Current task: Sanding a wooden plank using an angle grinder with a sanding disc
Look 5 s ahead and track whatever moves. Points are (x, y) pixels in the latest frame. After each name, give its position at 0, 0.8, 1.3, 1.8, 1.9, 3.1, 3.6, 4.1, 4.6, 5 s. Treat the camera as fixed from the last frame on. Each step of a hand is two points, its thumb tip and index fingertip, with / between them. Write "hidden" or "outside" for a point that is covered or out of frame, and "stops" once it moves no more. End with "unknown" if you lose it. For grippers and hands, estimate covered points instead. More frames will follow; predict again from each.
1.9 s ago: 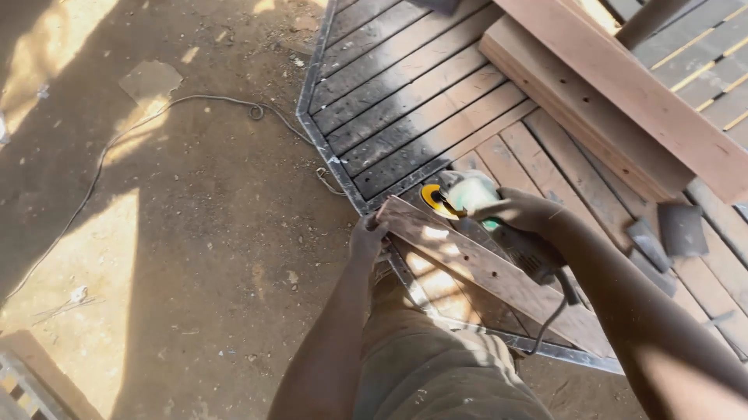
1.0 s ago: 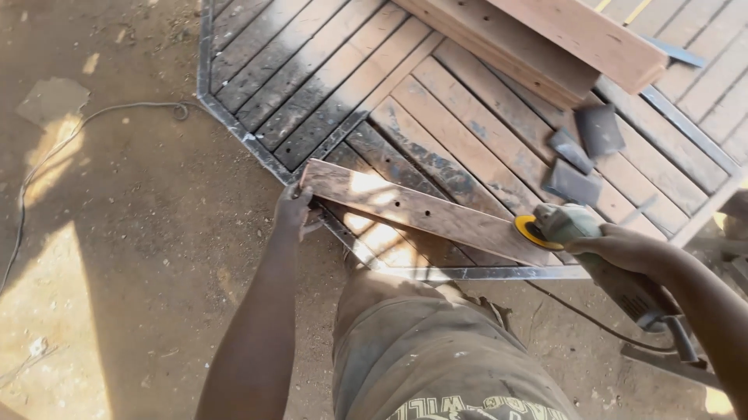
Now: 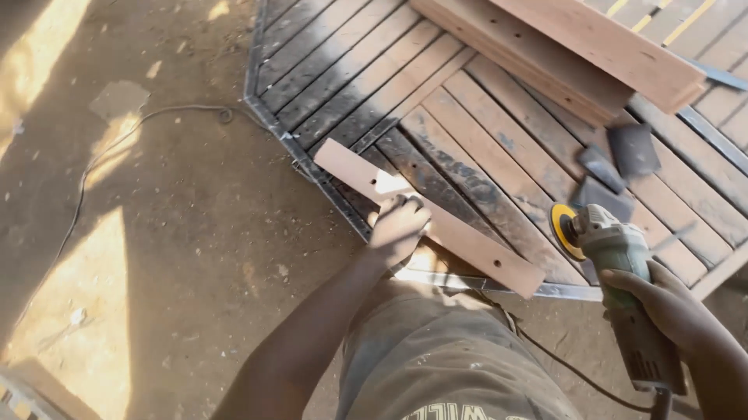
angle grinder with yellow disc: (622, 280) (379, 132) (440, 182) (641, 331) (658, 344) (466, 202) (681, 376) (654, 310) (469, 185) (381, 122)
short wooden plank with holes: (429, 219) (427, 212) (432, 212) (425, 214) (429, 215) (417, 208) (431, 213) (433, 187) (405, 193) (416, 198)
left hand: (413, 219)/(416, 225) (321, 166)/(323, 155) (343, 162)/(325, 150) (340, 166)/(321, 154) (340, 166)/(321, 154) (333, 165)/(322, 152) (422, 239)/(449, 196) (446, 179)/(442, 179) (314, 159)/(302, 143) (315, 155)/(320, 146)
right hand: (606, 274)/(612, 278) (345, 133)/(371, 130) (417, 186)/(435, 186) (607, 313)/(620, 326) (622, 325)/(641, 334) (420, 202)/(455, 194) (647, 357)/(671, 374) (630, 293)/(637, 303) (446, 177)/(461, 182) (348, 116)/(370, 124)

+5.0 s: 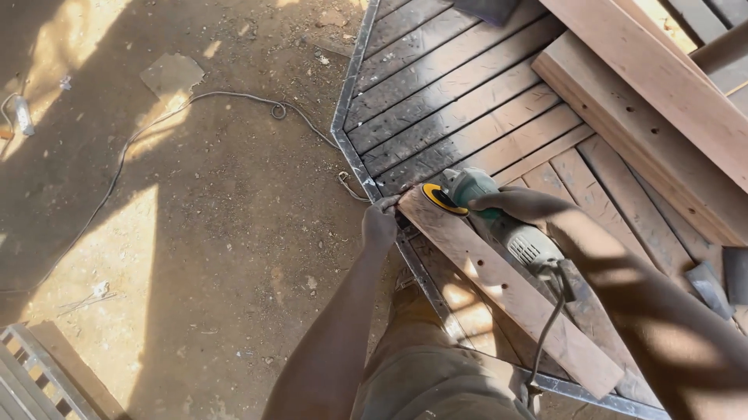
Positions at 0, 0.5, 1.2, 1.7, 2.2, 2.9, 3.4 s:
angle grinder with yellow disc: (500, 219) (541, 265) outside (586, 296) (499, 221) outside outside
short wooden plank with holes: (496, 278) (501, 282) (489, 278) (497, 279) (503, 283) (505, 289) (523, 294)
left hand: (392, 207)/(398, 197) (415, 212)/(401, 201) (421, 210)/(400, 199) (404, 215)/(396, 206) (402, 215)/(400, 209) (425, 240)/(433, 213) (528, 317)/(542, 304)
right hand: (469, 210)/(480, 210) (497, 261)/(515, 255) outside (560, 293)/(569, 292) (469, 215)/(480, 219) outside outside

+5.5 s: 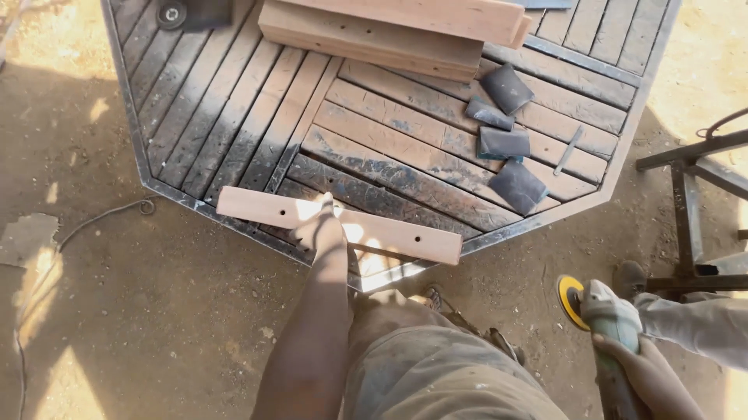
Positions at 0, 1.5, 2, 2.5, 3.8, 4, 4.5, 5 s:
angle grinder with yellow disc: (611, 338) hidden hidden hidden (459, 307) (447, 304) (374, 249) (287, 217)
short wooden plank with holes: (339, 225) outside (332, 5) (332, 5) (332, 5) (332, 5) (332, 5) hidden
brown wooden plank with holes: (365, 33) (365, 33) (366, 60) (364, 88) (388, 218) (391, 219) (409, 220) (408, 220)
left hand: (327, 197)/(304, 233) outside (270, 9)/(256, 4) (280, 53)/(271, 63) (344, 218)/(352, 200) (293, 215)/(280, 200) (271, 225)/(278, 202) (262, 219)/(282, 197)

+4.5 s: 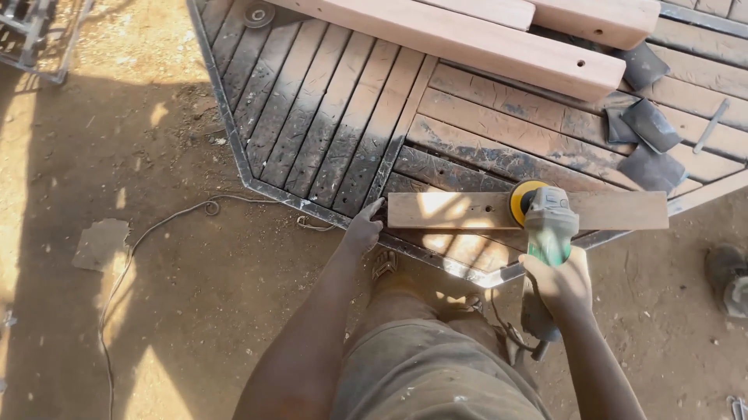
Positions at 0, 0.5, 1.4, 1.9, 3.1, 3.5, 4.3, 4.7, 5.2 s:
angle grinder with yellow disc: (546, 245) (435, 214) (449, 224) (412, 204) (438, 221) (446, 228) (420, 222) (459, 233) (418, 243)
left hand: (383, 223)/(386, 198) (376, 217)/(392, 192) (376, 220)/(394, 194) (378, 220)/(397, 197) (373, 221)/(397, 190) (372, 221)/(395, 189) (376, 222)/(397, 190) (385, 198)/(396, 194) (369, 176)/(393, 193)
right hand: (521, 263)/(548, 267) (420, 234)/(456, 231) (428, 240)/(461, 244) (397, 232)/(429, 227) (412, 248)/(447, 249) (420, 255)/(454, 252) (403, 256)/(439, 241) (435, 262)/(471, 261) (403, 271)/(443, 251)

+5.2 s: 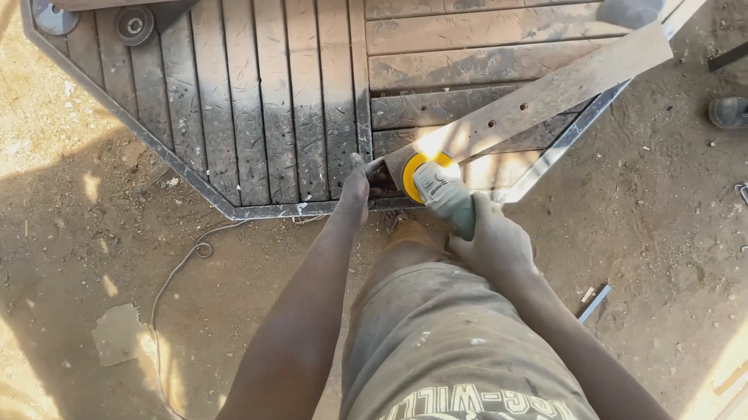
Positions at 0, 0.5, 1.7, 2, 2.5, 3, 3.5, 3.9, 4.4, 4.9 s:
angle grinder with yellow disc: (450, 201) (489, 168) (593, 118) (489, 146) (672, 102) (567, 147) (592, 134) (607, 130) (543, 141) (734, 67)
left hand: (359, 153)/(388, 158) (351, 149)/(385, 156) (396, 166)/(393, 157) (410, 171)/(388, 159) (415, 170)/(388, 155) (404, 175)/(381, 157) stops
right hand: (450, 236)/(478, 197) (474, 217)/(503, 203) (561, 131)/(616, 123) (486, 177)/(515, 153) (635, 123)/(688, 106) (576, 181)/(593, 144) (587, 173)/(609, 151) (605, 185)/(611, 162) (554, 168)/(568, 134) (696, 89)/outside

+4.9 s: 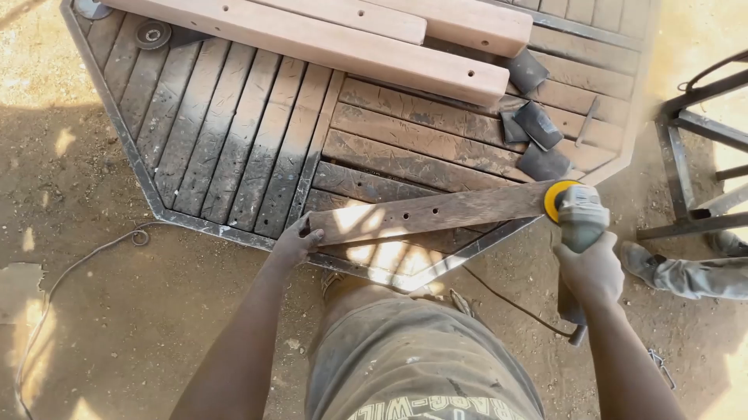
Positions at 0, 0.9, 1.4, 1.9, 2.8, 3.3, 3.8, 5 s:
angle grinder with yellow disc: (577, 239) (606, 227) (489, 234) (589, 255) (624, 248) (508, 238) (534, 225) (501, 212)
left hand: (326, 230)/(311, 211) (383, 246)/(383, 205) (376, 232)/(378, 205) (382, 237)/(380, 200) (380, 242)/(375, 205) (373, 241)/(371, 203) (383, 240)/(378, 203) (355, 253)/(328, 210)
right hand: (550, 246)/(592, 246) (583, 231)/(616, 235) (500, 270)/(513, 234) (567, 266)/(598, 264) (598, 259)/(633, 253) (517, 272)/(529, 239) (532, 263)/(550, 241) (500, 247)/(522, 227)

